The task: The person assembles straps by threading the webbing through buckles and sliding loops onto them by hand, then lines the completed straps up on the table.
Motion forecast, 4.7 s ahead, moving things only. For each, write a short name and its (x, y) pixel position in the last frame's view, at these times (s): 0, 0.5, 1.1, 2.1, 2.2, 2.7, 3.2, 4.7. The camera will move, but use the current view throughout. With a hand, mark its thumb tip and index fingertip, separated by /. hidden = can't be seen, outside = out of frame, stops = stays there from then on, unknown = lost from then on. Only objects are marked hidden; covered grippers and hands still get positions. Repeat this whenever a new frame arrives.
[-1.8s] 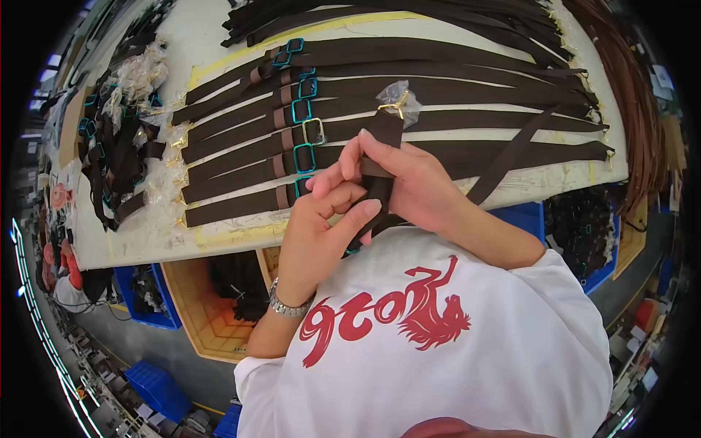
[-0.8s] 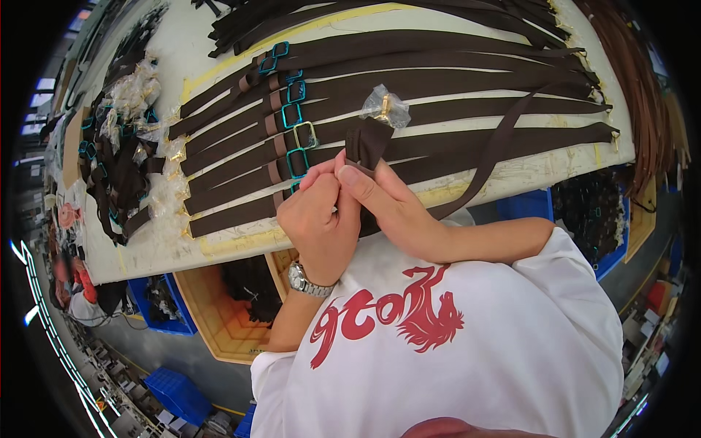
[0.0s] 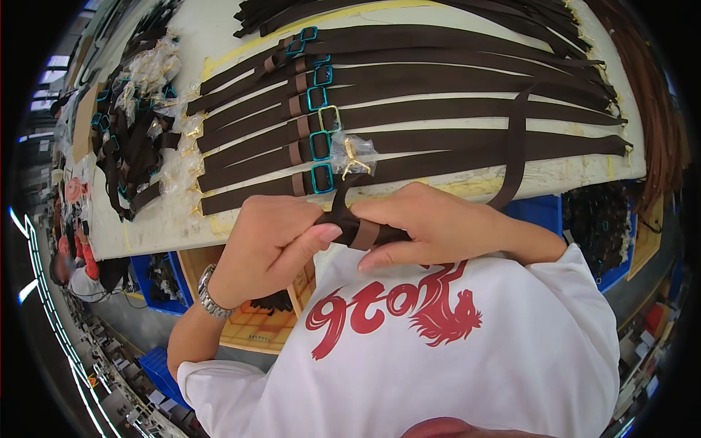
brown strap with teal buckle and loop: (370, 234) (361, 205) (362, 210) (400, 238) (396, 239) (372, 266) (391, 284) (409, 219)
left hand: (331, 239)/(311, 245) (281, 201)/(305, 248) (278, 140)/(299, 191) (356, 253)/(356, 238) (348, 249)/(353, 235) (383, 309)/(381, 236) (384, 300)/(372, 268) (292, 235)/(286, 232)
right hand: (365, 269)/(373, 244) (388, 224)/(379, 192) (374, 223)/(379, 219) (411, 269)/(380, 225) (417, 274)/(378, 228) (386, 264)/(404, 283) (409, 283)/(428, 295) (406, 236)/(405, 241)

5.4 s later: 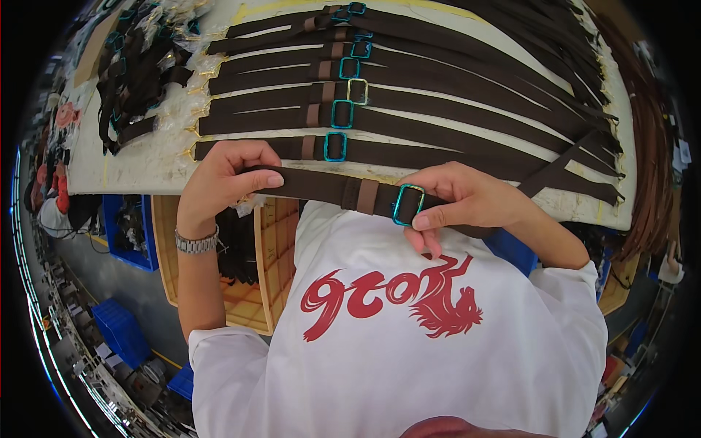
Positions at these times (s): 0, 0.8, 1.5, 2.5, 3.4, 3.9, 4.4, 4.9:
brown strap with teal buckle and loop: (409, 205) (414, 179) (408, 176) (411, 162) (420, 42) (429, 43) stops
left hand: (281, 181)/(273, 178) (256, 161)/(251, 164) (243, 150)/(240, 153) (235, 136)/(231, 142) (201, 44)/(190, 57) (239, 38)/(231, 41) (263, 52)/(260, 50) (296, 27)/(297, 29)
right hand: (417, 225)/(410, 226) (436, 191)/(426, 201) (444, 192)/(436, 200) (458, 185)/(438, 187) (643, 115)/(645, 119) (593, 76)/(594, 70) outside outside

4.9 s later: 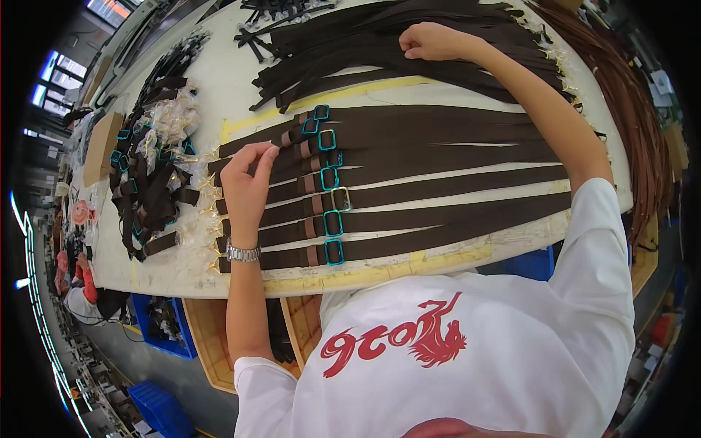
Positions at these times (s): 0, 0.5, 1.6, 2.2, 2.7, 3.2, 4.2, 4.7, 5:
long brown webbing strap: (407, 51) (445, 133) (385, 202) (413, 241) (439, 202) (436, 211) (441, 207) stops
short brown strap with buckle and gold clasp: hidden hidden hidden (151, 187) (237, 260) (281, 226) (336, 248) (351, 257) (286, 268)
left hand: (273, 151)/(275, 151) (255, 112)/(277, 95) (216, 192)/(219, 191) (158, 184)/(151, 183) (215, 190)/(233, 199) (214, 192)/(221, 174) (340, 255)/(343, 243) (370, 278)/(371, 232) (376, 273)/(371, 234)
right hand: (410, 48)/(416, 48) (465, 131)/(481, 146) (332, 187)/(340, 211) (355, 237)/(361, 259) (328, 229)/(310, 233) (352, 271)/(344, 254) (373, 257)/(362, 231) (372, 249)/(382, 244) (371, 248)/(378, 243)

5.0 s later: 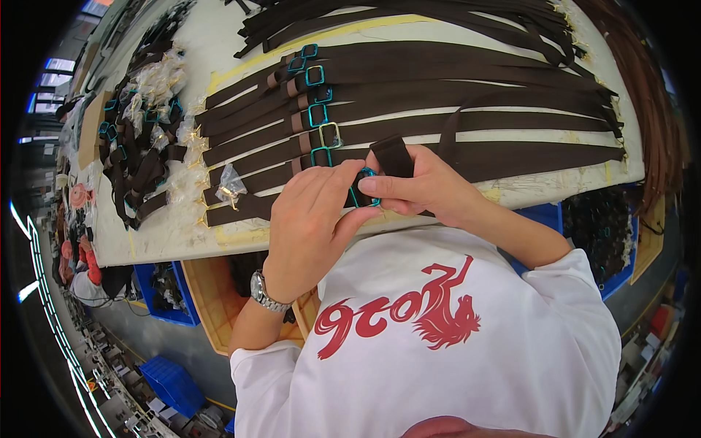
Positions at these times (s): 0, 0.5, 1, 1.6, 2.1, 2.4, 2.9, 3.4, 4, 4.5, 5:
long brown webbing strap: (448, 140) (457, 170) (449, 184) (443, 185) (447, 182) (449, 193) (424, 135) (360, 107) (339, 209) (506, 158) (482, 185)
short brown strap with buckle and gold clasp: (268, 207) (281, 206) (297, 223) (288, 245) (332, 256) (348, 261) (333, 187) (376, 121) (412, 166) (404, 220) (411, 236)
left hand: (371, 213)/(363, 165) (364, 233)/(360, 178) (379, 260)/(377, 211) (373, 286)/(375, 235) (380, 273)/(383, 227) (384, 278)/(391, 231) (375, 239)/(389, 166) (318, 102)/(328, 72) (326, 226)/(329, 214) (344, 247)/(343, 238) (352, 253)/(351, 258)
right hand: (363, 181)/(372, 179) (387, 213)/(380, 244) (394, 234)/(397, 265) (392, 258)/(395, 279) (393, 248)/(393, 271) (396, 259)/(397, 277) (385, 206)/(343, 163) (388, 125)/(370, 83) (400, 186)/(380, 170) (397, 250)/(377, 223) (383, 251)/(370, 255)

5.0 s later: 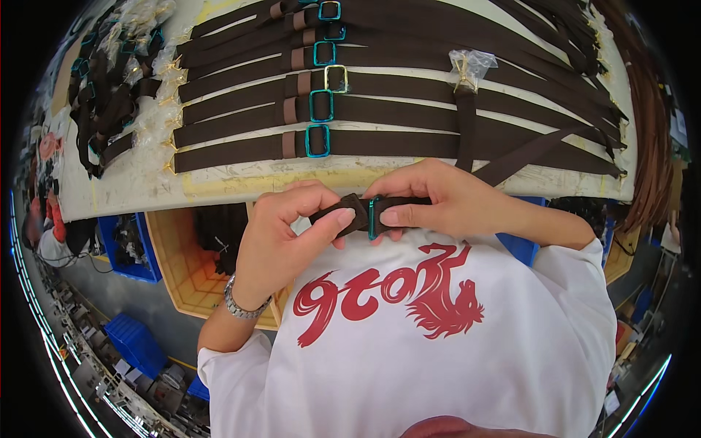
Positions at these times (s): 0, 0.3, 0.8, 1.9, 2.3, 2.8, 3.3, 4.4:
short brown strap with buckle and gold clasp: (416, 206) (418, 219) (414, 221) (418, 218) (419, 217) (422, 221) (426, 228) (450, 190)
left hand: (345, 217)/(343, 223) (350, 236)/(344, 250) (362, 246)/(349, 253) (364, 242)/(361, 253) (357, 242)/(359, 246) (363, 240)/(364, 240) (366, 245)/(370, 251) (341, 239)/(343, 229)
right hand: (384, 220)/(366, 222) (386, 233)/(368, 227) (390, 242)/(372, 222) (388, 257)/(365, 216) (388, 258)/(367, 211) (391, 261)/(370, 218) (393, 273)/(377, 228) (377, 271)/(358, 223)

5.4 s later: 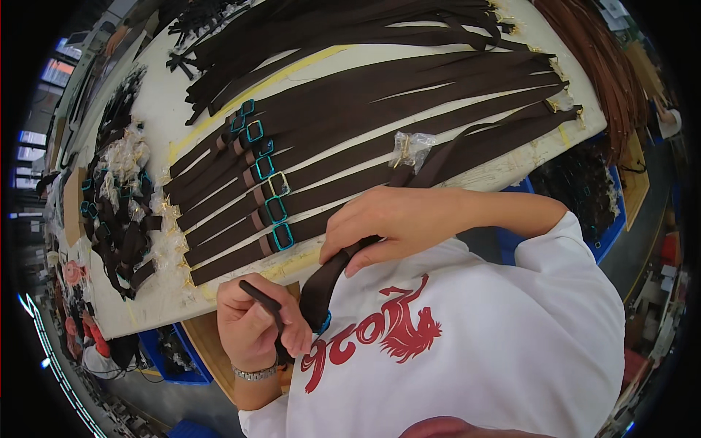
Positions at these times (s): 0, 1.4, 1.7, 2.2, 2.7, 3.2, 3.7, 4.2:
long brown webbing strap: (433, 170) (338, 239) (295, 219) (327, 229) (320, 241) (322, 229) (333, 256) (342, 269)
short brown strap with buckle and gold clasp: (350, 250) (325, 184) (332, 150) (341, 172) (318, 187) (314, 197) (319, 210) (325, 241)
left hand: (257, 305)/(276, 312) (332, 230)/(341, 224) (292, 220)/(312, 211) (338, 227)/(338, 226) (329, 235)/(331, 236) (326, 223)/(328, 221) (317, 224)/(314, 233) (294, 261)/(275, 245)
right hand: (354, 273)/(333, 259) (316, 175)/(290, 193) (318, 158)/(295, 165) (322, 200)/(325, 193) (299, 180)/(307, 198) (312, 170)/(313, 228) (316, 192)/(302, 222) (310, 225)/(309, 251)

